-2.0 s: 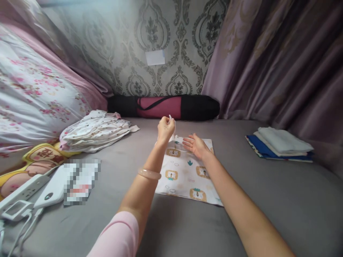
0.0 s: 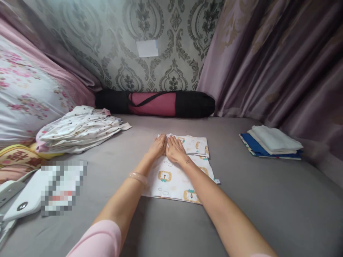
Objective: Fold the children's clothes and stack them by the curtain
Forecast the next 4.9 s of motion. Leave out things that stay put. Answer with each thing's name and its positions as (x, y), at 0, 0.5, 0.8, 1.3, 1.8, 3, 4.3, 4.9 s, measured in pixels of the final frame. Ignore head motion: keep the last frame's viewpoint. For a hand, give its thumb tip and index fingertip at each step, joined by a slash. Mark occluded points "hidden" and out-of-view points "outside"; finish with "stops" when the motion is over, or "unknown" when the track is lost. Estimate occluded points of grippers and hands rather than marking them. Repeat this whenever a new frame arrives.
white lion-print children's garment: (180, 168) (179, 168) (180, 168) (180, 168) (180, 168) (180, 169) (181, 147) (180, 147)
left hand: (166, 141)/(167, 136) (167, 144)/(165, 137) (166, 143)/(164, 137) (165, 144)/(165, 138) (155, 173)/(159, 162) (140, 196)/(145, 194) (155, 134)/(157, 134) (158, 133)/(159, 133)
right hand: (167, 147)/(169, 139) (182, 148)/(187, 140) (190, 149)/(196, 142) (205, 153)/(207, 146) (218, 182)/(212, 171) (224, 210)/(219, 212) (210, 136)/(209, 136) (207, 136)/(207, 137)

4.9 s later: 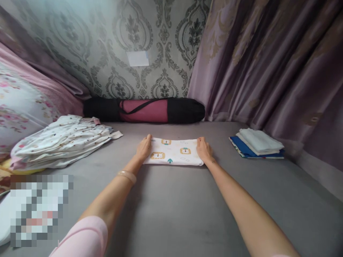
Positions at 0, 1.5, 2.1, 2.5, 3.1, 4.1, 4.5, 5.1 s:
left hand: (151, 139)/(152, 140) (144, 164)/(143, 166) (150, 153)/(151, 147) (168, 149)/(170, 143) (168, 150)/(163, 142) (150, 155)/(149, 149) stops
right hand: (199, 140)/(199, 141) (204, 164)/(202, 165) (199, 151)/(194, 147) (171, 150)/(170, 143) (175, 152)/(177, 144) (201, 153)/(203, 147) (186, 150)/(188, 142) (185, 150)/(187, 143)

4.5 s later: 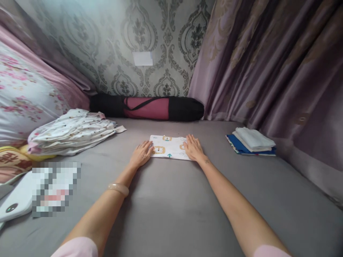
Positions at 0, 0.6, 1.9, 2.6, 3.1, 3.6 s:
right hand: (184, 144)/(187, 138) (184, 144)/(186, 139) (159, 143)/(161, 137) (154, 142)/(156, 136) (148, 145)/(150, 138) (161, 146)/(162, 139)

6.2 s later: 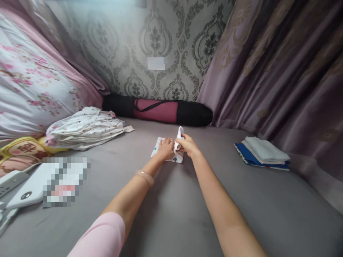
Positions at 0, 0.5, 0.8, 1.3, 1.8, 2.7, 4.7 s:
left hand: (174, 150)/(174, 141) (154, 148)/(156, 149) (152, 144)/(156, 150) (156, 149)/(155, 152) (153, 150)/(154, 148) (151, 150)/(153, 148) (162, 146)/(156, 145)
right hand: (175, 141)/(176, 135) (161, 144)/(163, 140) (157, 144)/(158, 143) (177, 134)/(174, 132) (162, 142)/(160, 138) (157, 138)/(160, 133) (193, 183)/(193, 170)

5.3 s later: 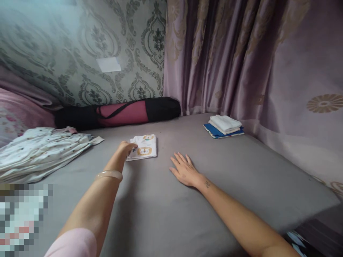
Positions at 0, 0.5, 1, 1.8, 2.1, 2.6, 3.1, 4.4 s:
white lion-print children's garment: (143, 147) (143, 144) (130, 148) (159, 170) stops
left hand: (137, 147)/(132, 147) (141, 141)/(138, 139) (134, 141)/(132, 136) (160, 144)/(160, 146) (172, 158)/(170, 149) (181, 161)/(174, 152) (163, 151)/(161, 142) (161, 171)/(158, 157)
right hand: (171, 169)/(171, 158) (171, 169)/(171, 158) (175, 169)/(174, 158) (183, 160)/(180, 153) (185, 156)/(184, 149) (186, 152)/(188, 145) (184, 153)/(186, 146) (181, 155)/(184, 148)

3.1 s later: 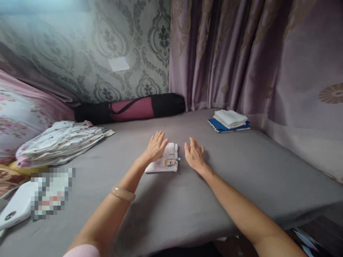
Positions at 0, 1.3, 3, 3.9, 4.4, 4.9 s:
white lion-print children's garment: (163, 158) (163, 158) (167, 152) (257, 124) (238, 107) (231, 112)
left hand: (167, 141)/(165, 134) (165, 160)/(163, 148) (167, 142)/(168, 138) (188, 141)/(187, 137) stops

